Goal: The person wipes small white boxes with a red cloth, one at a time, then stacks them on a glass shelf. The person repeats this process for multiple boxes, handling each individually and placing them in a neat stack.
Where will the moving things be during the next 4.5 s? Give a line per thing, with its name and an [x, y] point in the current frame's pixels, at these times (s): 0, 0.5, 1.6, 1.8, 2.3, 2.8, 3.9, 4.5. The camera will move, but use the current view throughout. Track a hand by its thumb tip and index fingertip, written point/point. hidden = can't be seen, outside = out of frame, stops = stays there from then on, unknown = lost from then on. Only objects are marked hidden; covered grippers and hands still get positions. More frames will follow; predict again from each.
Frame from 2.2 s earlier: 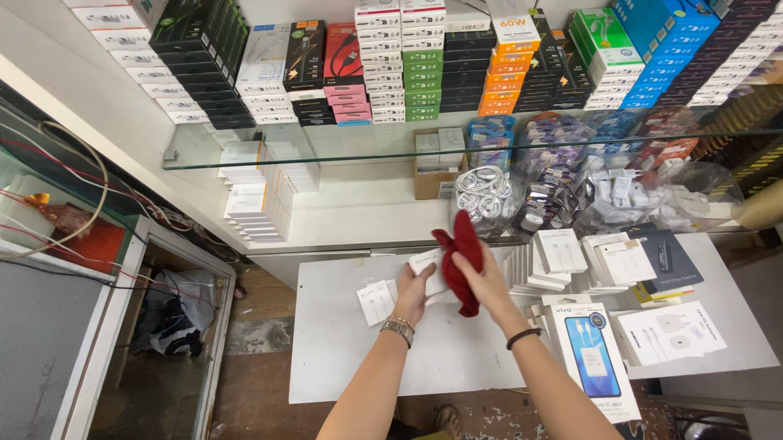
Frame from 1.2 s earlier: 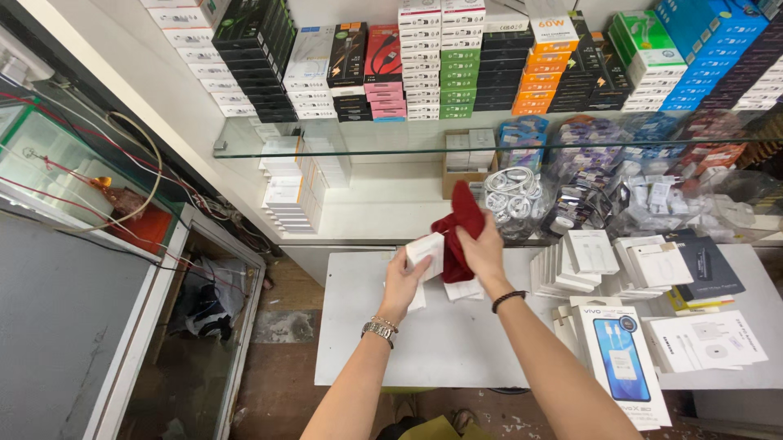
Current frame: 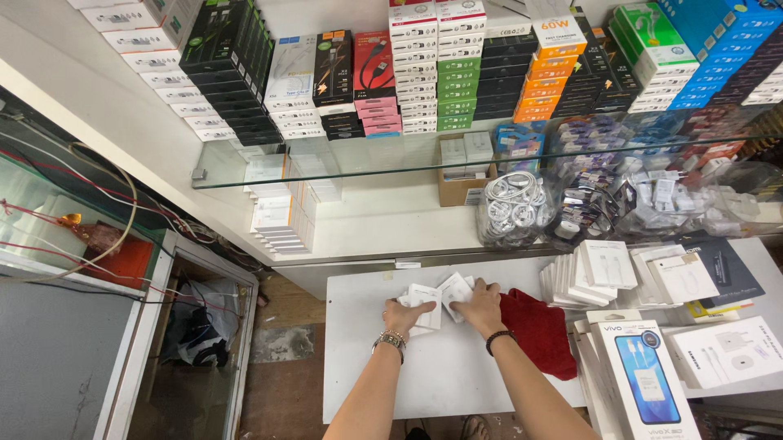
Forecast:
stack of small white boxes: [456, 295] [443, 298] [422, 307] [399, 280] [333, 222] [316, 204] [322, 208] [322, 208]
left hand: [439, 303]/[394, 300] [412, 274]/[418, 283] [389, 298]/[400, 281] [386, 278]/[371, 264] [313, 220]/[319, 226] [312, 232]/[312, 238] [497, 240]/[505, 244] [590, 245]/[570, 230]
right hand: [449, 306]/[477, 281] [447, 306]/[447, 287] [418, 333]/[438, 280] [394, 280]/[398, 265] [334, 218]/[338, 219] [309, 199]/[320, 201] [508, 239]/[510, 228] [603, 296]/[612, 278]

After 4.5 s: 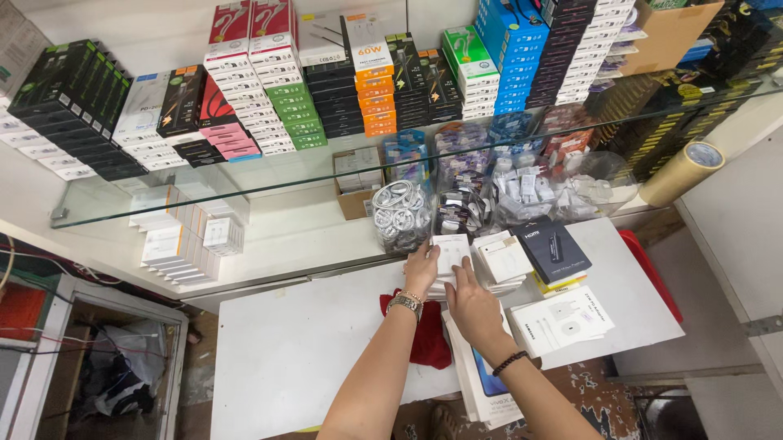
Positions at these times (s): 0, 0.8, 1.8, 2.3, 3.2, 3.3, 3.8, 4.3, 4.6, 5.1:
red cloth: [423, 332] [401, 329] [354, 256] [369, 249] [296, 283] [299, 277] [368, 304] [332, 293] [336, 280] [357, 285]
small white cable box: [450, 254] [319, 292] [331, 286] [323, 274] [299, 275] [297, 275] [282, 276] [301, 291] [312, 287] [334, 291]
left hand: [442, 240]/[430, 228] [277, 291]/[307, 271] [297, 274]/[322, 252] [337, 280]/[321, 253] [262, 279]/[299, 262] [270, 274]/[301, 257] [244, 260]/[270, 236] [272, 265]/[295, 263] [290, 260]/[305, 258] [313, 269]/[325, 269]
right hand: [447, 284]/[457, 267] [392, 328]/[387, 299] [335, 232]/[347, 215] [358, 229]/[360, 219] [290, 286]/[291, 255] [293, 295]/[289, 262] [357, 288]/[357, 269] [318, 280]/[318, 259] [318, 273]/[321, 253] [338, 263]/[348, 242]

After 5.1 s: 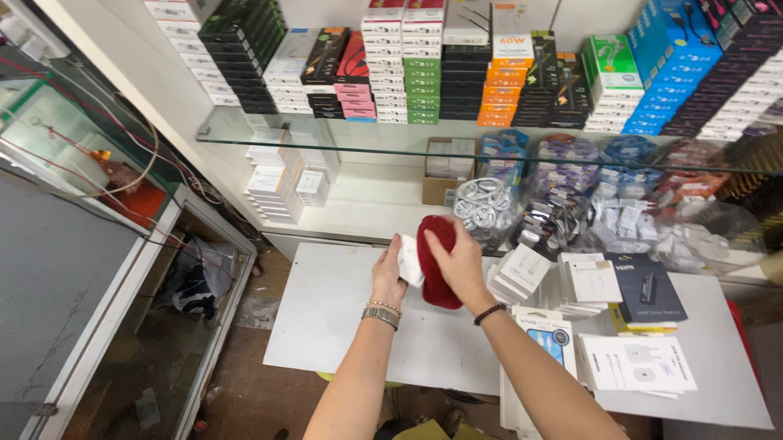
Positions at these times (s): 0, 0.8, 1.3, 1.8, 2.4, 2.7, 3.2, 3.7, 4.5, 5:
red cloth: [437, 260] [569, 291] [550, 258] [483, 246] [430, 248] [442, 255] [450, 262] [451, 257] [477, 256] [522, 290]
small white cable box: [411, 260] [427, 297] [427, 297] [427, 297] [427, 297] [427, 297] [427, 297] [427, 297] [427, 297] hidden
small white cable box: [525, 268] [525, 268] [500, 251] [455, 270] [418, 263] [422, 251] [421, 247] [425, 263] [408, 268] [419, 300]
small white cable box: hidden hidden hidden hidden [522, 273] [522, 273] [522, 273] [522, 273] [522, 273] [493, 262]
left hand: [395, 235]/[404, 240] [488, 246]/[474, 240] [497, 247]/[494, 236] [453, 271]/[452, 255] [417, 272]/[405, 223] [424, 262]/[428, 232] [424, 256]/[417, 230] [422, 262]/[418, 237] [406, 274]/[383, 268] [490, 284]/[472, 252]
right hand: [428, 234]/[441, 218] [588, 255]/[572, 246] [557, 230]/[566, 217] [471, 216]/[483, 204] [425, 240]/[442, 213] [449, 226]/[449, 220] [457, 220]/[448, 219] [447, 228]/[453, 218] [474, 229]/[484, 220] [527, 254]/[525, 251]

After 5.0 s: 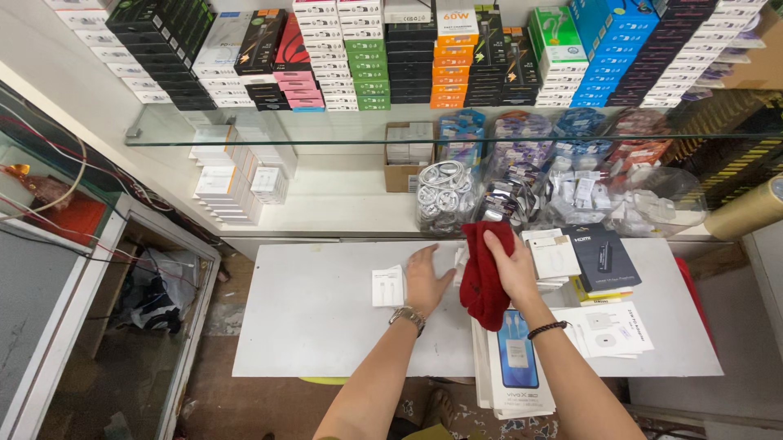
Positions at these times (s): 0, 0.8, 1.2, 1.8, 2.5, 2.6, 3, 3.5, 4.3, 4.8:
red cloth: [486, 271] [428, 255] [387, 247] [400, 231] [350, 258] [350, 251] [384, 233] [377, 244] [453, 252] [493, 260]
small white cable box: [452, 248] [404, 235] [363, 251] [347, 253] [333, 247] [331, 246] [349, 257] [340, 242] [387, 282] [385, 287]
left hand: [455, 268]/[436, 238] [410, 249]/[393, 215] [345, 248]/[374, 231] [317, 248]/[351, 230] [317, 244]/[354, 249] [314, 245]/[344, 245] [319, 255]/[353, 243] [322, 241]/[337, 232] [392, 269]/[384, 254] [477, 264]/[477, 227]
right hand: [488, 235]/[486, 232] [424, 233]/[429, 210] [371, 228]/[374, 205] [390, 203]/[391, 188] [340, 226]/[338, 212] [342, 231]/[336, 213] [373, 200]/[376, 191] [377, 206]/[380, 201] [448, 223]/[449, 217] [488, 226]/[489, 222]

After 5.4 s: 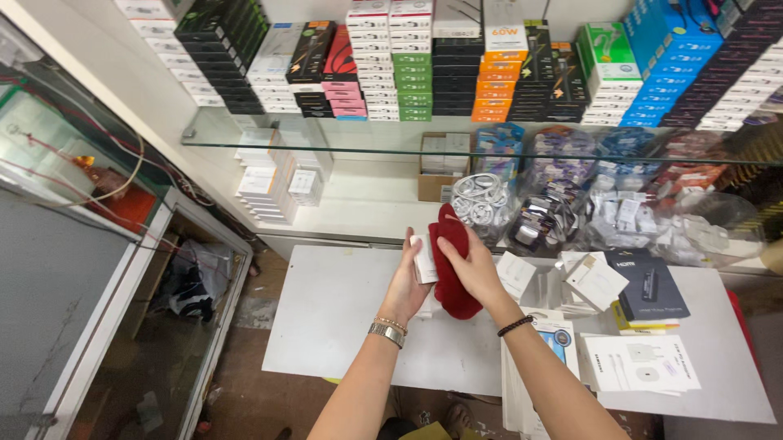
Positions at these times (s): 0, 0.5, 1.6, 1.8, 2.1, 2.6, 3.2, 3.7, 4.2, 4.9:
red cloth: [453, 263] [454, 254] [410, 286] [428, 264] [435, 256] [472, 267] [528, 221] [544, 225] [460, 247] [445, 241]
small white cable box: [425, 258] [406, 264] [386, 244] [395, 259] [406, 254] [400, 256] [413, 297] stops
small white cable box: [514, 274] [514, 274] [514, 274] [514, 274] [514, 274] [514, 274] [514, 274] [508, 257] [447, 245] [409, 238]
left hand: [417, 244]/[418, 227] [410, 262]/[403, 236] [375, 236]/[382, 228] [386, 244]/[387, 237] [387, 249]/[391, 239] [389, 253]/[381, 251] [491, 281]/[475, 255] [515, 276]/[489, 233] [454, 266]/[439, 219] [421, 258]/[403, 208]
right hand: [438, 243]/[445, 223] [441, 216]/[451, 207] [406, 246]/[406, 229] [412, 234]/[417, 220] [428, 214]/[434, 208] [459, 231]/[472, 221] [525, 198]/[545, 178] [536, 208]/[556, 180] [450, 228]/[448, 209] [442, 223]/[438, 216]

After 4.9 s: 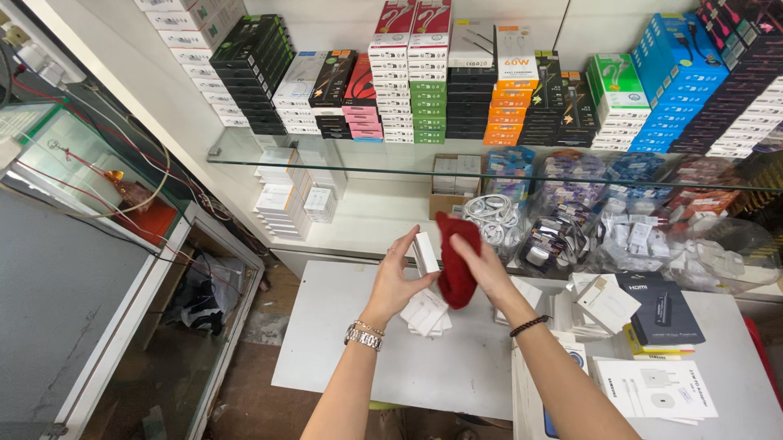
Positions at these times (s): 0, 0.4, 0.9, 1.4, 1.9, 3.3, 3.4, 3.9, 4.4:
red cloth: [458, 259] [450, 255] [442, 276] [502, 277] [547, 261] [473, 273] [480, 269] [483, 265] [455, 273]
small white cable box: [425, 254] [434, 264] [413, 261] [426, 298] [432, 312] stops
small white cable box: [524, 297] [524, 297] [524, 297] [524, 297] [524, 297] [448, 258] [450, 255] [433, 256] [415, 265]
left hand: [434, 275]/[418, 226] [437, 284]/[424, 233] [397, 252]/[401, 243] [423, 271]/[426, 263] [522, 308]/[498, 277] [457, 281]/[438, 240] [435, 265]/[427, 240] [402, 252]/[428, 245] [404, 256]/[419, 248]
right hand: [455, 241]/[450, 234] [440, 224]/[443, 218] [436, 239]/[435, 240] [491, 248]/[508, 237] [542, 239]/[564, 220] [469, 243]/[475, 228] [480, 236]/[486, 227] [491, 234]/[490, 225] [457, 245]/[449, 246]

